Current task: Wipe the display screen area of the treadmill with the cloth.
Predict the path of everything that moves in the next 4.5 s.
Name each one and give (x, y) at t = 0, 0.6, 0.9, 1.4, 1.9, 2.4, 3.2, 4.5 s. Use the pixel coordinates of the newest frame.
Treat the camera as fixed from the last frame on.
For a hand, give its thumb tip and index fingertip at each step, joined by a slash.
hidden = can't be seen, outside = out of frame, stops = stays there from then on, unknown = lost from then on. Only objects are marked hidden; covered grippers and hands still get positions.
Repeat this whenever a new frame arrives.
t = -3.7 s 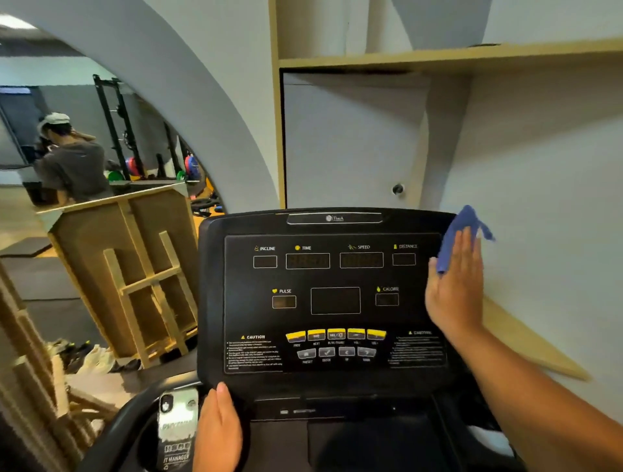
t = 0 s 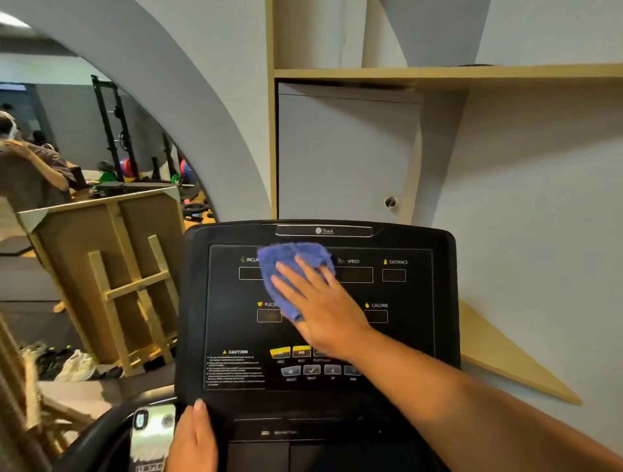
blue cleaning cloth: (294, 276) (225, 290) (233, 273) (265, 377) (430, 260) (407, 418) outside outside
left hand: (197, 395)/(196, 406) (196, 403)/(197, 405) (197, 400)/(197, 404) (198, 400)/(203, 404) (197, 402)/(205, 402) (195, 415)/(193, 414) (187, 461)/(209, 450) outside/(253, 468)
right hand: (288, 317)/(273, 280) (226, 339)/(204, 298) (240, 311)/(220, 275) (280, 413)/(255, 383) (400, 288)/(409, 254) (394, 398)/(387, 398) outside/(264, 464) (326, 438)/(306, 435)

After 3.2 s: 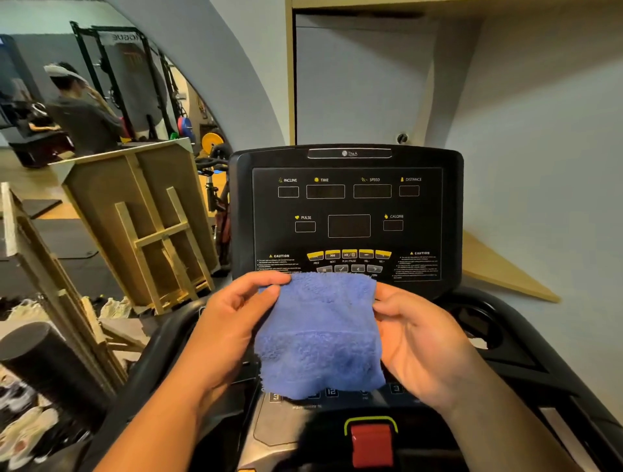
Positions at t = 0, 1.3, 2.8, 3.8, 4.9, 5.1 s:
blue cleaning cloth: (319, 334) (339, 319) (354, 315) (321, 171) (280, 184) (253, 203)
left hand: (278, 287)/(293, 278) (295, 302)/(320, 295) (329, 267)/(326, 277) (250, 320)/(245, 342) stops
right hand: (368, 307)/(330, 287) (368, 280)/(352, 281) (371, 290)/(324, 285) (305, 209)/(301, 167) (276, 222)/(260, 185) (243, 246)/(227, 212)

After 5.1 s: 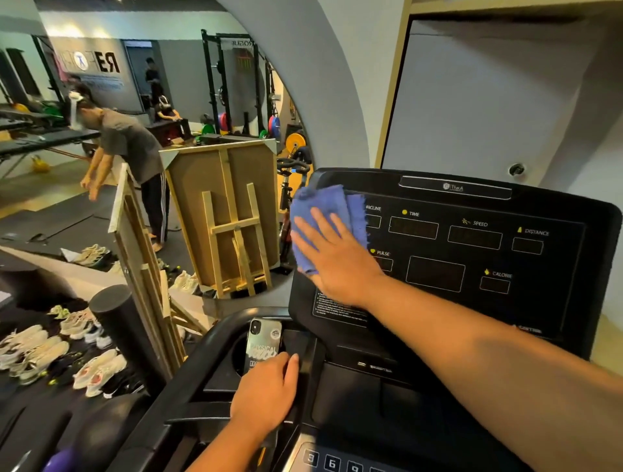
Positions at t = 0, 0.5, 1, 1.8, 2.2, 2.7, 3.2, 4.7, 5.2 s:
blue cleaning cloth: (327, 226) (391, 328) (411, 327) (423, 191) (524, 209) (589, 200) (587, 273) (351, 314) (499, 289)
right hand: (307, 271)/(298, 231) (395, 367)/(370, 333) (420, 365)/(389, 332) (380, 220)/(387, 180) (478, 241)/(488, 200) (533, 224)/(552, 184) (546, 303)/(562, 257) (358, 354)/(337, 333) (488, 328)/(467, 288)

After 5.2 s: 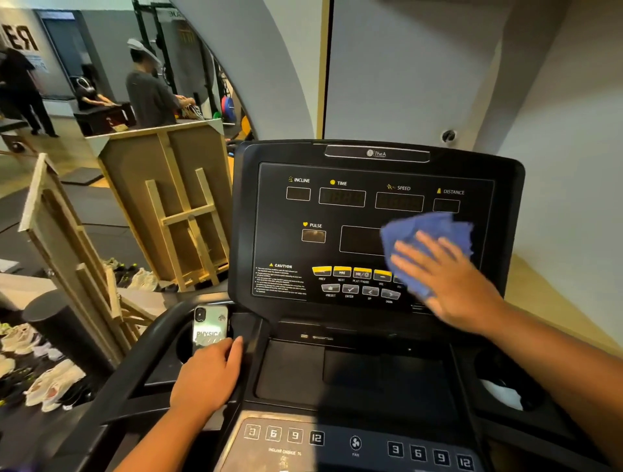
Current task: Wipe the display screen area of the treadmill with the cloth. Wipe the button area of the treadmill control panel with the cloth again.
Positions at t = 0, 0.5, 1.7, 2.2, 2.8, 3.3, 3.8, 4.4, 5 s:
blue cleaning cloth: (424, 249) (504, 198) (460, 331) (401, 454) (407, 470) (382, 467) (270, 458) outside outside
left hand: (239, 336)/(235, 365) (241, 334)/(242, 360) (242, 352)/(232, 372) (207, 445)/(217, 396) outside outside outside outside outside
right hand: (417, 287)/(397, 251) (467, 232)/(471, 195) (442, 360)/(434, 325) (357, 467)/(366, 414) outside/(365, 452) outside/(344, 448) outside/(232, 458) outside outside

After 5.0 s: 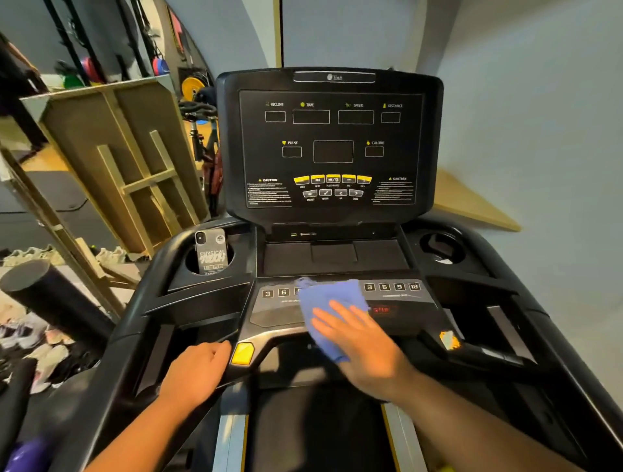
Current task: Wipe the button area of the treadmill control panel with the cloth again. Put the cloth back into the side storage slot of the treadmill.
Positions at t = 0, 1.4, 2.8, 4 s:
blue cleaning cloth: (333, 311) (377, 301) (400, 323) (517, 367)
left hand: (222, 340)/(223, 365) (222, 340)/(223, 370) (375, 314)/(388, 307) (517, 374)/(499, 340)
right hand: (344, 357)/(317, 321) (387, 336)/(363, 305) (448, 334)/(440, 327) (509, 381)/(513, 365)

